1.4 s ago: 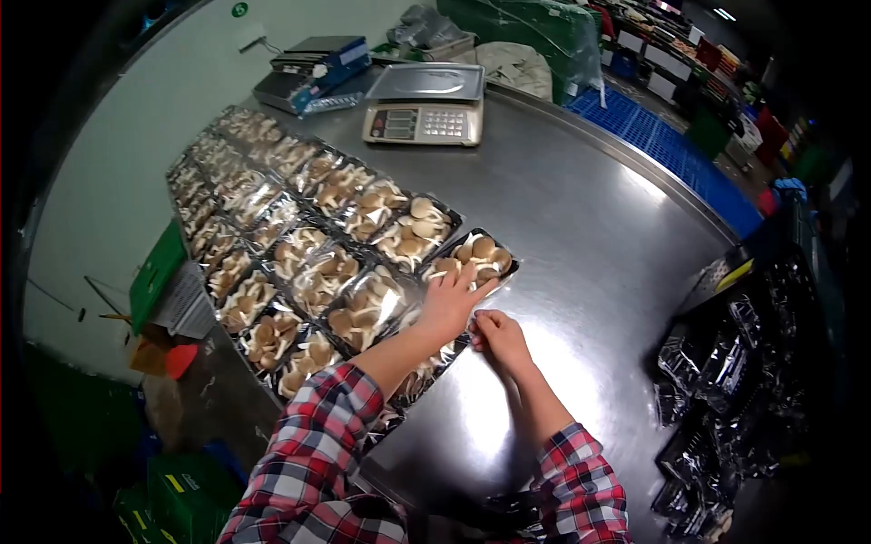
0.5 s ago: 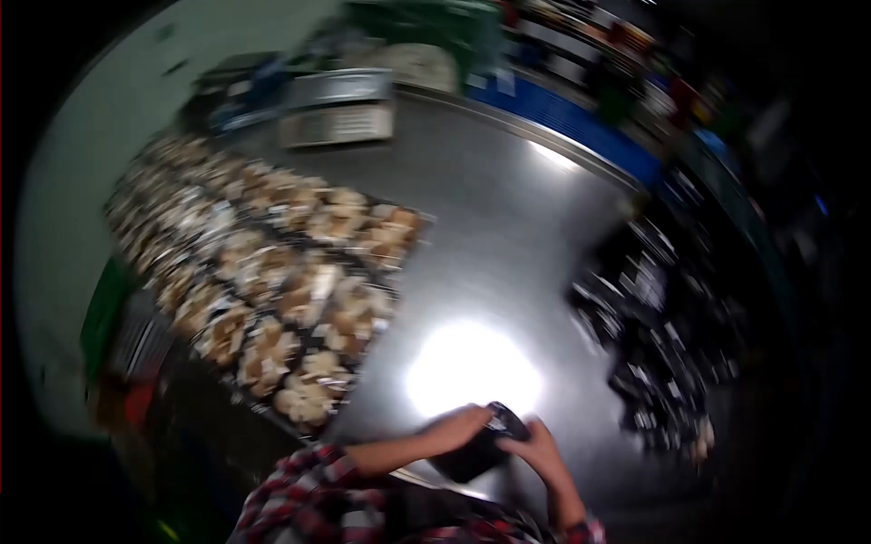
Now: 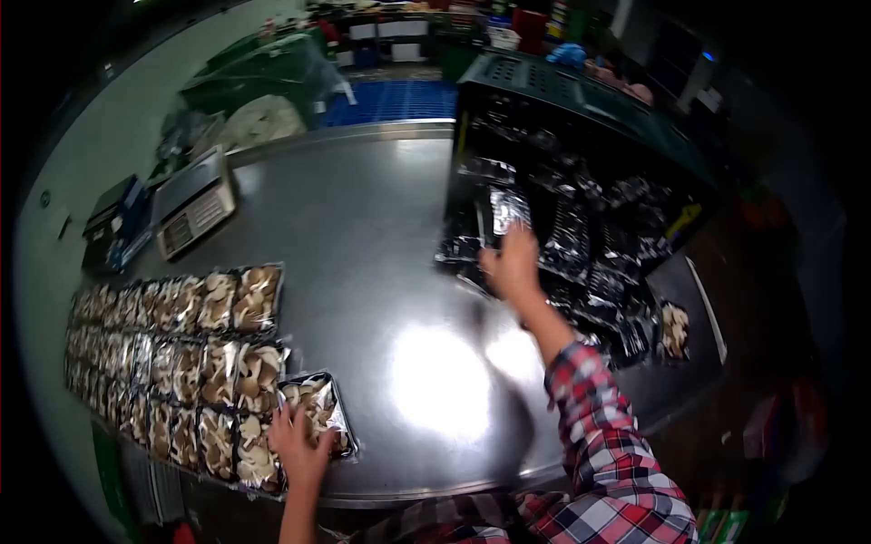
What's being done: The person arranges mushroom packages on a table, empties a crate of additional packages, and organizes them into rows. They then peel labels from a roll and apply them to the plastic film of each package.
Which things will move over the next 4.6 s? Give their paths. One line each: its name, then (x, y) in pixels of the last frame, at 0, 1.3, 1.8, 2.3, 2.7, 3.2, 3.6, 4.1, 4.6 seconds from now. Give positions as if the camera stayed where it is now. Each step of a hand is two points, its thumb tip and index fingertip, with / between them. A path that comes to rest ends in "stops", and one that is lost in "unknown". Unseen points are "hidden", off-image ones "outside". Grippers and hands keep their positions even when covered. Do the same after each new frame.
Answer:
wrapped mushroom tray: (316, 415) (322, 432) (328, 448) (311, 460) stops
wrapped mushroom tray: (506, 218) (317, 309) (340, 323) (306, 375) (306, 364) (307, 374) stops
wrapped mushroom tray: hidden hidden hidden (457, 237) (420, 232) (335, 289) (303, 288) stops
wrapped mushroom tray: hidden hidden hidden hidden hidden (478, 189) (424, 360) (378, 444) (376, 449)
left hand: (330, 435)/(303, 408) (345, 445)/(313, 402) (300, 433)/(288, 437) (311, 447)/(292, 420) (326, 362)/(302, 326) (349, 303)/(362, 270) (330, 315)/(321, 291) (369, 459)/(353, 430) (383, 457)/(370, 433)
right hand: (486, 255)/(507, 229) (346, 312)/(346, 296) (359, 330)/(357, 326) (404, 285)/(406, 264) (432, 225)/(429, 195) (496, 172)/(494, 179) (477, 358)/(449, 339) (399, 457)/(401, 438) (465, 274)/(478, 252)

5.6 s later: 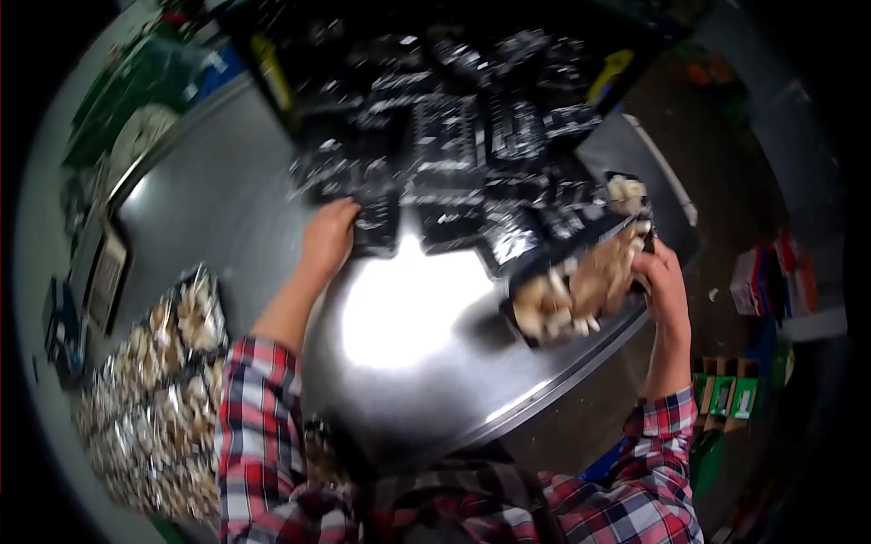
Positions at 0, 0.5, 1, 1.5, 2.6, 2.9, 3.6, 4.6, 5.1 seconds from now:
wrapped mushroom tray: (578, 279) (443, 342) (418, 406) stops
wrapped mushroom tray: (370, 218) (379, 210) (383, 278) (486, 375) (509, 322) (491, 333) (494, 340) (445, 389) (445, 389)
wrapped mushroom tray: hidden (519, 223) (519, 223) (519, 223) (519, 223) (528, 235) (544, 300) (500, 345) (505, 358)
wrapped mushroom tray: (627, 197) (627, 197) (627, 197) (627, 197) (627, 197) (627, 197) (627, 197) (626, 246) (572, 311)
left hand: (347, 221)/(357, 206) (383, 239)/(378, 228) (357, 324)/(356, 323) (419, 457)/(427, 451) (518, 378)/(505, 345) (539, 362)/(525, 332) (491, 373)/(479, 334) (582, 357)/(581, 327) (584, 337)/(583, 307)
right hand: (630, 257)/(616, 237) (470, 338)/(473, 325) (427, 379)/(409, 372) (466, 353)/(449, 360) (565, 363)/(563, 339) (583, 225)/(574, 232) (570, 301)/(573, 277) (655, 255)/(650, 250) (596, 207)/(594, 201)

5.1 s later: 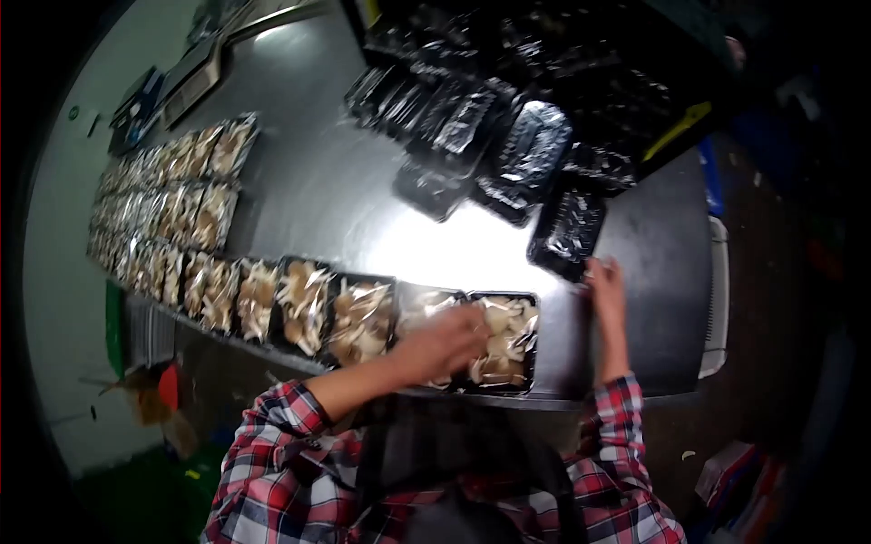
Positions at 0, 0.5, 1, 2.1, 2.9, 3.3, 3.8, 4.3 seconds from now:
wrapped mushroom tray: (568, 228) (625, 308) (570, 353) (564, 347) stops
wrapped mushroom tray: hidden (398, 99) (399, 123) hidden (621, 353) stops
wrapped mushroom tray: hidden hidden hidden (367, 191) (250, 210) (243, 214) stops
wrapped mushroom tray: (531, 147) (531, 147) (531, 147) (528, 143) (306, 155) (256, 150) (259, 144) (259, 144)
wrapped mushroom tray: hidden hidden hidden hidden hidden (336, 90) (323, 67) (310, 210)
left hand: (472, 363)/(492, 334) (472, 164)/(468, 96) (385, 140)/(378, 111) (324, 204)/(339, 190) (254, 231)/(244, 192) (254, 217)/(239, 183) (263, 194)/(246, 162) (312, 207)/(305, 173)
right hand: (593, 259)/(602, 257) (600, 352)/(621, 319) (564, 351)/(602, 328) (539, 164)/(550, 170) (323, 148)/(329, 145) (265, 139)/(268, 138) (339, 74)/(312, 64) (389, 120)/(371, 109)

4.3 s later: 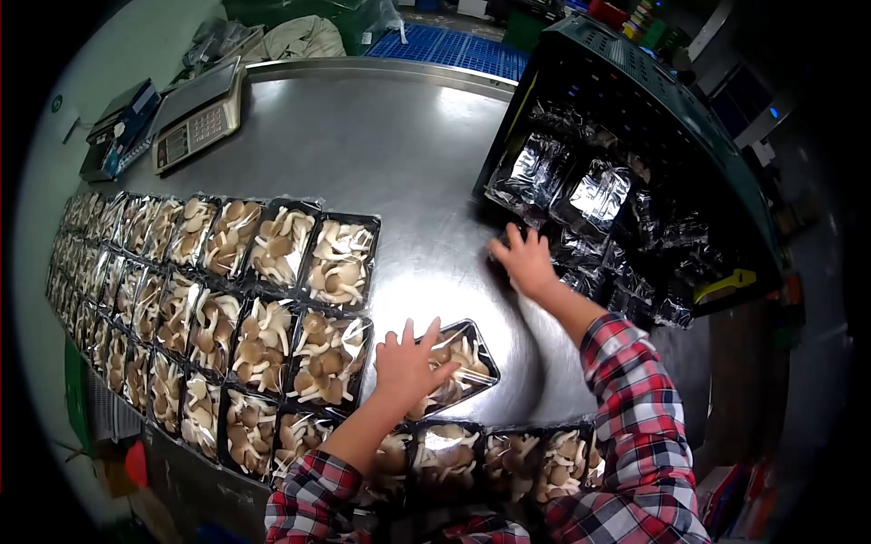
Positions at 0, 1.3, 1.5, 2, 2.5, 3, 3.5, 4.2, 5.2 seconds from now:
wrapped mushroom tray: (449, 367) (411, 364) (403, 365) stops
wrapped mushroom tray: hidden (421, 247) (407, 264) stops
wrapped mushroom tray: hidden (611, 320) (611, 320) (615, 317) (631, 376) (697, 393) (680, 432) stops
wrapped mushroom tray: hidden hidden hidden hidden hidden hidden hidden (569, 257) (510, 364)
dark green plastic crate: (640, 163) (640, 163) (640, 163) (640, 163) (640, 163) (640, 163) (640, 163) (639, 187) (658, 189)
left hand: (453, 364)/(433, 320) (431, 357)/(411, 307) (432, 392)/(414, 352) (430, 378)/(411, 343) (567, 415)/(564, 386) (681, 440)/(689, 416) (526, 258)/(487, 248) (556, 163)/(545, 159) (512, 373)/(492, 349)
right hand: (516, 262)/(497, 244) (444, 252)/(447, 227) (417, 294)/(407, 269) (591, 327)/(624, 305) (667, 377)/(652, 371) (707, 410)/(704, 399) (720, 378)/(722, 366) (726, 280)/(723, 281) (599, 358)/(586, 337)

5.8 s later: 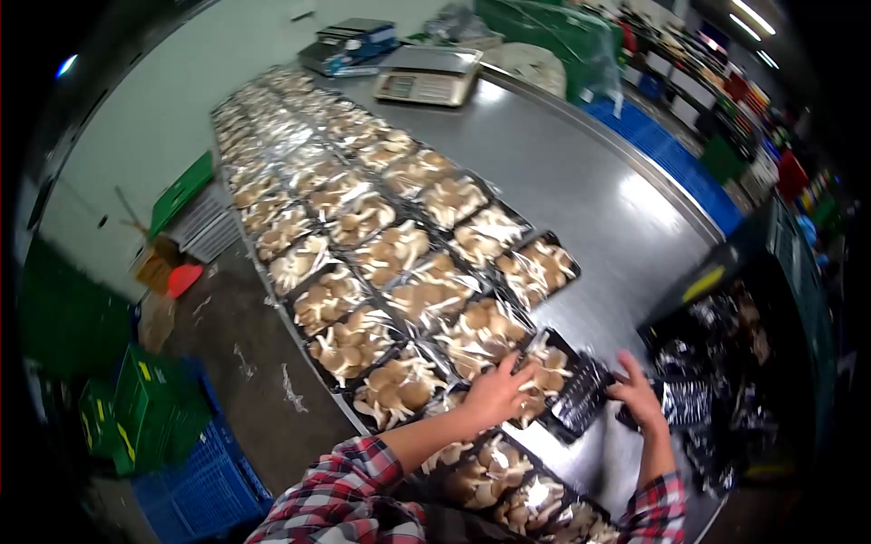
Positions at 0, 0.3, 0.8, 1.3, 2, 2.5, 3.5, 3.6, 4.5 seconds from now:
wrapped mushroom tray: (578, 397) (572, 419) (638, 402) (583, 304) (574, 310) (483, 322) hidden hidden hidden
left hand: (524, 398)/(535, 364) (524, 394)/(530, 359) (543, 416)/(555, 373) (522, 324)/(521, 288) (382, 429)/(377, 402) (268, 451)/(274, 453) (175, 310)/(180, 311) (174, 306)/(179, 307) (186, 289)/(187, 291)
right hand: (605, 391)/(614, 358) (597, 384)/(598, 393) (645, 394)/(657, 407) (607, 307)/(618, 303) (593, 340)/(607, 321) (271, 442)/(270, 437) (202, 264)/(212, 270) (205, 264)/(217, 269) (279, 222)/(287, 214)

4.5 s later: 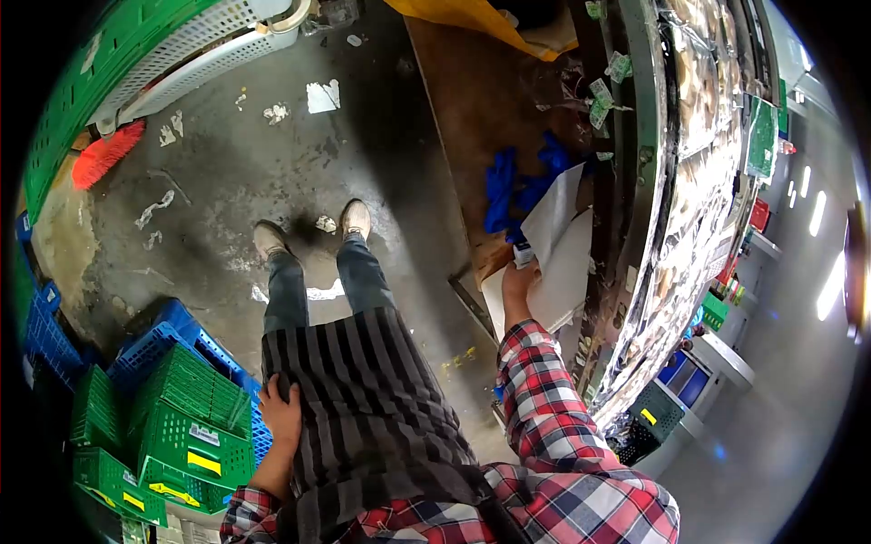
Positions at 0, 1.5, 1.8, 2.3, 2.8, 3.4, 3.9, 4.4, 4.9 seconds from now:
roll of blue labels: (523, 254) (269, 533) outside (272, 524) (185, 465) hidden hidden hidden hidden
left hand: (294, 388)/(275, 376) (293, 534)/outside (291, 543)/outside (300, 521)/(255, 525) (266, 522)/(103, 307) unknown
right hand: (516, 258)/(536, 256) outside/(249, 492) outside/(247, 514) (288, 530)/(303, 511) (640, 327)/(586, 341) unknown

